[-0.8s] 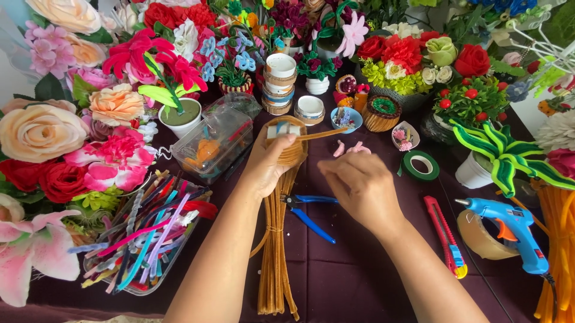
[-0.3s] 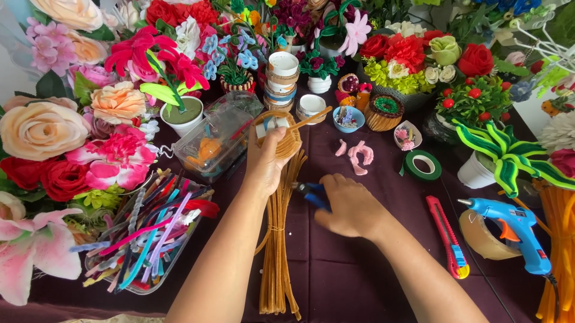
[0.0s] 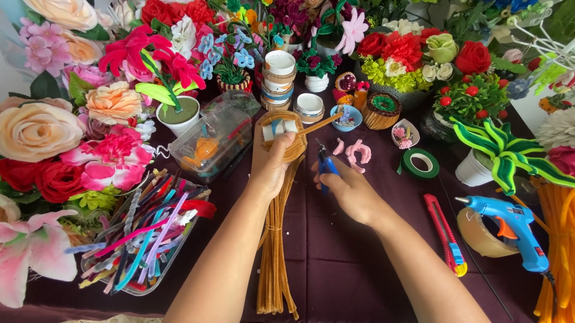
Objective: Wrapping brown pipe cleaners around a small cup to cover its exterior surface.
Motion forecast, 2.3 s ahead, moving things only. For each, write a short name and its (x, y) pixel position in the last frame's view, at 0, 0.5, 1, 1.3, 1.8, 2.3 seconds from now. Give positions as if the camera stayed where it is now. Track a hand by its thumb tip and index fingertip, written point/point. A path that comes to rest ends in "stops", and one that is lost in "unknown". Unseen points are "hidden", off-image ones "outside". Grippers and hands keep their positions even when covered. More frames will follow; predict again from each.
blue-handled wire cutters: (326, 165) (322, 167) (324, 169) (324, 168) (318, 182) (315, 204)
left hand: (296, 134)/(279, 116) (308, 144)/(288, 120) (309, 144)/(289, 120) (309, 144)/(288, 120) (286, 132)/(267, 113) (307, 139)/(292, 115)
right hand: (319, 173)/(315, 177) (315, 170)/(313, 181) (315, 170)/(313, 193) (315, 169)/(311, 191) (311, 190)/(328, 179) (328, 157)/(322, 156)

